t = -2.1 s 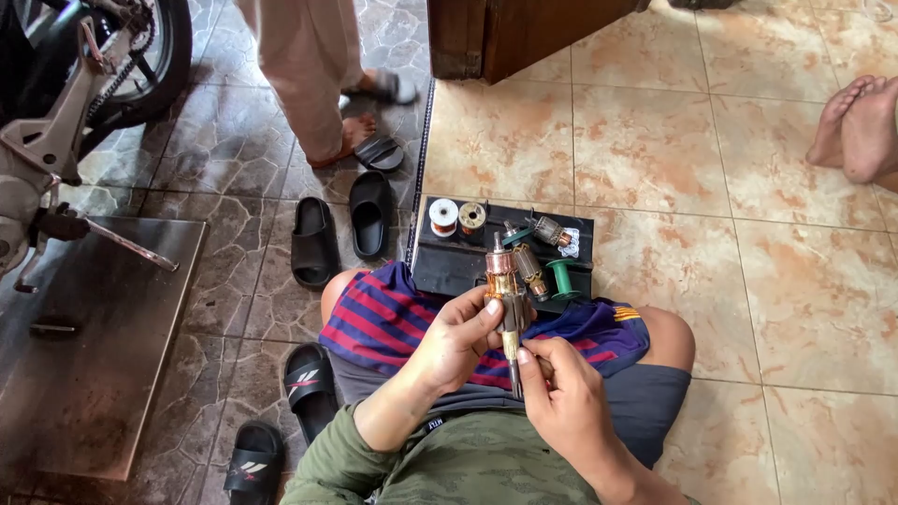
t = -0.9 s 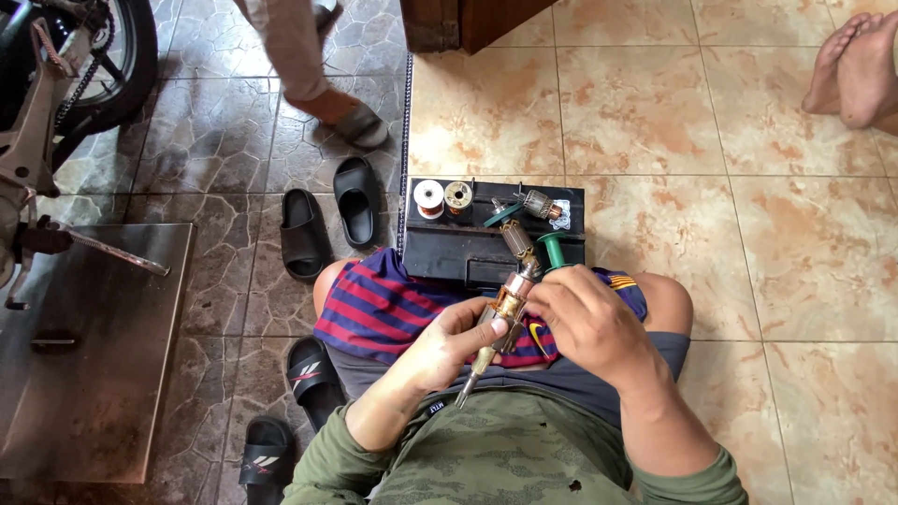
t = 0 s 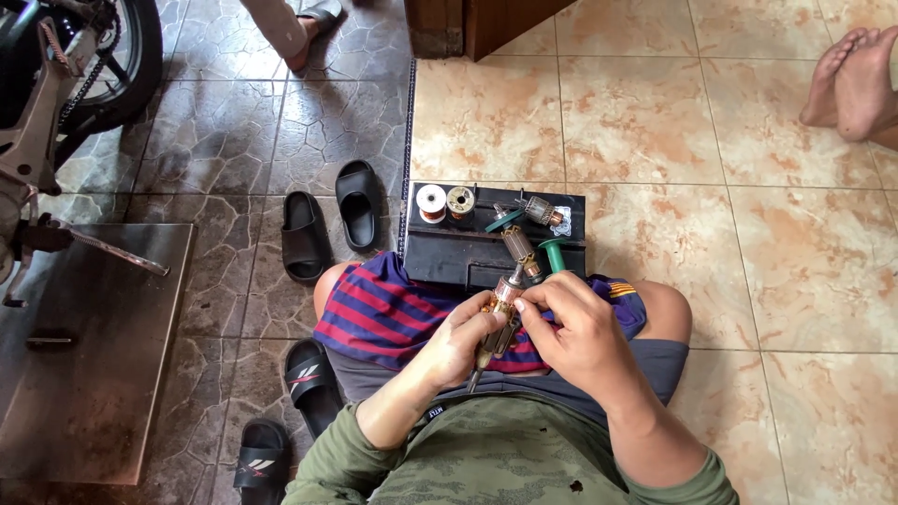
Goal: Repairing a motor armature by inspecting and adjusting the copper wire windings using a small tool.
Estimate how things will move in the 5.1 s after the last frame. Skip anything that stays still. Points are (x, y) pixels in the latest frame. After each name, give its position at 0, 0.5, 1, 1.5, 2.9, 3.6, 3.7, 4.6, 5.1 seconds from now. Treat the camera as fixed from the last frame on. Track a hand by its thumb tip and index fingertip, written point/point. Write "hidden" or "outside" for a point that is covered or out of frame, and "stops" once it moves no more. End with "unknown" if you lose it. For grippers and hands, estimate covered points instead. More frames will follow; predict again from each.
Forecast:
large motor armature with copper windings: (498, 323) (492, 321) (483, 310) (486, 303) (500, 314) (498, 314) (498, 313) (480, 299) (481, 286)
left hand: (505, 315)/(514, 316) (502, 307)/(509, 310) (473, 284)/(500, 282) (470, 279)/(504, 287) (501, 317)/(517, 302) (500, 322)/(510, 309) (506, 317)/(511, 307) (473, 279)/(493, 274) (471, 266)/(490, 265)
right hand: (519, 297)/(519, 304) (513, 303)/(514, 309) (505, 337)/(508, 311) (500, 351)/(498, 338) (523, 296)/(518, 293) (521, 283)/(524, 281) (520, 282)/(521, 282) (499, 333)/(506, 310) (494, 340)/(494, 342)

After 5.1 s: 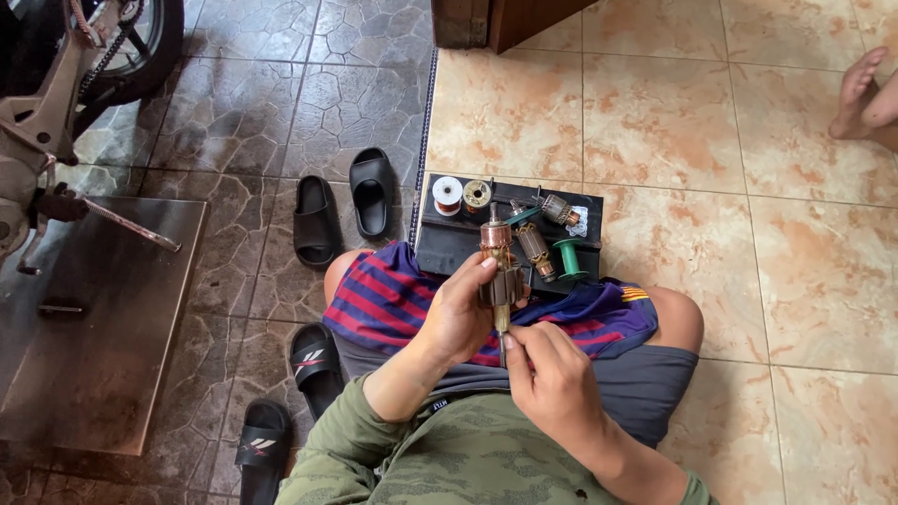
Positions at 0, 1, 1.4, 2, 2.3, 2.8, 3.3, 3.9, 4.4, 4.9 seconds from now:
large motor armature with copper windings: (500, 282) (522, 310) (517, 295) (521, 297) (508, 290) (507, 293) (497, 280) (519, 296) (508, 293) (516, 289)
left hand: (490, 261)/(510, 261) (529, 308)/(537, 295) (516, 287)/(533, 268) (517, 293)/(524, 263) (498, 277)/(514, 261) (506, 288)/(512, 254) (488, 281)/(502, 259) (514, 302)/(527, 267) (506, 305)/(521, 270) (514, 284)/(524, 265)
right hand: (511, 338)/(510, 340) (546, 293)/(545, 293) (544, 307)/(544, 306) (553, 300)/(552, 308) (545, 301)/(542, 305) (535, 289)/(547, 305) (519, 325)/(518, 327) (534, 306)/(529, 307) (529, 296)/(525, 293) (539, 291)/(539, 281)

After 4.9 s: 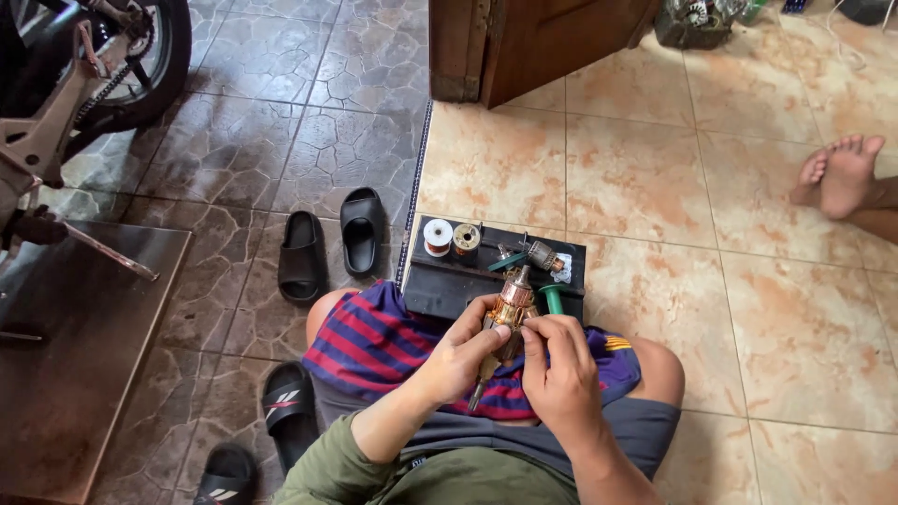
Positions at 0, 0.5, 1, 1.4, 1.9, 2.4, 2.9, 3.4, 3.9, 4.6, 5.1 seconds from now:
large motor armature with copper windings: (505, 331) (515, 266) (489, 256) (478, 257) (472, 253) (471, 265) (472, 262) (476, 262) (487, 267) (487, 254) (483, 254)
left hand: (504, 327)/(513, 308) (517, 283)/(530, 239) (483, 253)/(501, 231) (471, 255)/(488, 232) (475, 254)/(483, 231) (478, 273)/(484, 245) (480, 274)/(486, 246) (484, 276)/(488, 248) (494, 277)/(504, 250) (483, 258)/(488, 229) (484, 257)/(482, 230)
right hand: (529, 334)/(529, 324) (540, 273)/(540, 263) (517, 265)/(517, 262) (497, 265)/(497, 259) (493, 266)/(495, 261) (496, 253)/(499, 251) (494, 247)/(499, 248) (497, 242)/(503, 243) (509, 243)/(514, 244) (498, 278)/(499, 273) (486, 287)/(484, 283)

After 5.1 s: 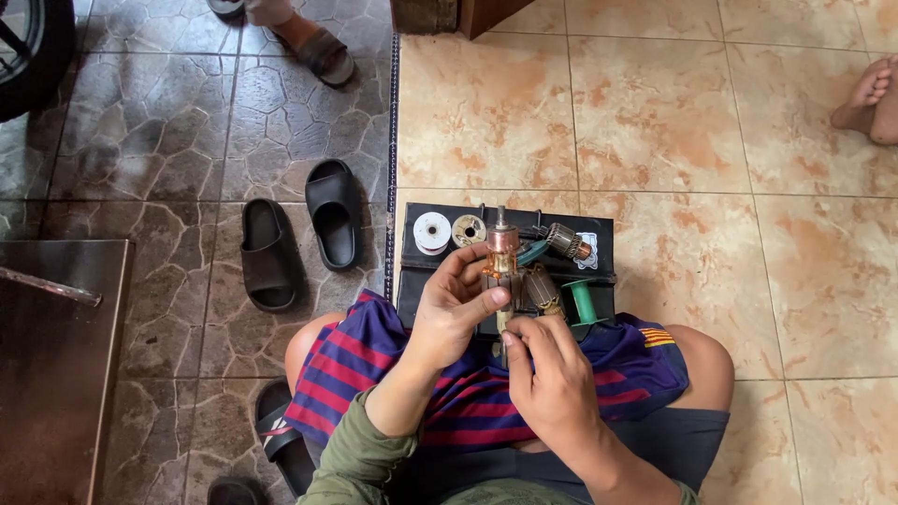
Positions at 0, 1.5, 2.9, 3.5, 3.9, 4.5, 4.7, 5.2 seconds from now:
large motor armature with copper windings: (502, 286) (519, 313) (519, 317) (520, 307) (514, 300) (528, 304) (535, 300) (523, 269)
left hand: (505, 293)/(496, 247) (527, 328)/(523, 274) (533, 351)/(513, 270) (528, 322)/(516, 265) (511, 307)/(506, 260) (528, 324)/(525, 280) (534, 332)/(537, 278) (524, 297)/(515, 240)
right hand: (513, 336)/(509, 328) (552, 286)/(561, 282) (559, 295)/(565, 294) (556, 296)/(557, 300) (532, 337)/(537, 316) (543, 349)/(550, 342) (555, 351)/(556, 343) (562, 349)/(560, 324)

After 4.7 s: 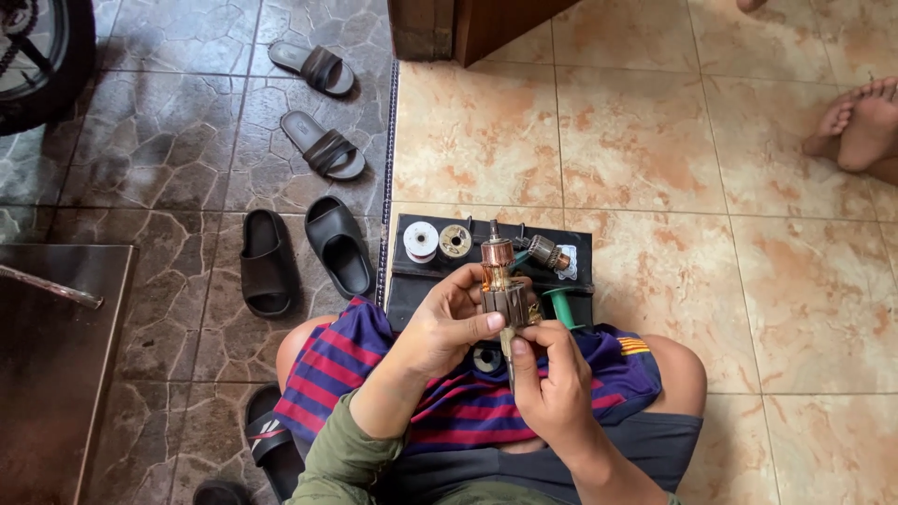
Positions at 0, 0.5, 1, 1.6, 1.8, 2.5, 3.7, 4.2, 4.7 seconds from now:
large motor armature with copper windings: (504, 297) (493, 269) (488, 275) (503, 297) (500, 299) (493, 288) (514, 312) (555, 399) (570, 428)
left hand: (500, 324)/(506, 278) (492, 293)/(487, 244) (495, 305)/(477, 259) (506, 329)/(497, 282) (506, 323)/(499, 286) (496, 309)/(480, 263) (513, 328)/(490, 291) (569, 431)/(535, 361) (576, 452)/(545, 395)
right hand: (521, 344)/(523, 337) (526, 340)/(526, 319) (493, 330)/(492, 324) (528, 305)/(525, 299) (525, 301)/(521, 294) (521, 301)/(524, 297) (528, 382)/(527, 373) (596, 415)/(589, 408) (616, 436)/(615, 436)

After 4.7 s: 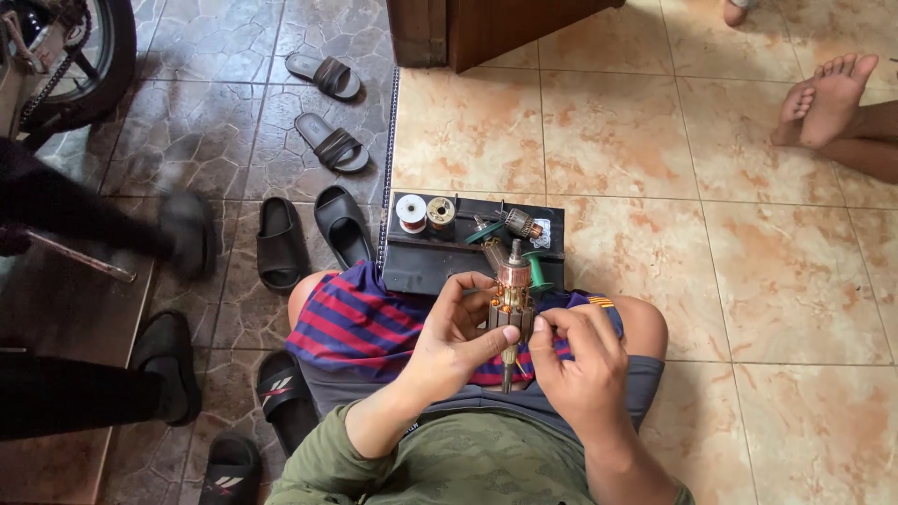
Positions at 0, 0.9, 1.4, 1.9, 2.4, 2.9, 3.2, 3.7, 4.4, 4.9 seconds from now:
left hand: (514, 333)/(494, 294) (503, 319)/(487, 288) (515, 340)/(501, 295) (508, 323)/(493, 281) (509, 312)/(487, 276) (523, 346)/(507, 302) (523, 345)/(508, 302) (521, 330)/(502, 298) (507, 323)/(492, 293) (501, 317)/(489, 288)
right hand: (544, 319)/(544, 321) (522, 336)/(518, 332) (538, 315)/(533, 313) (532, 317)/(528, 318) (517, 343)/(515, 344) (537, 325)/(536, 319) (542, 318)/(544, 314) (549, 327)/(545, 317) (537, 342)/(536, 335) (530, 341)/(527, 344)

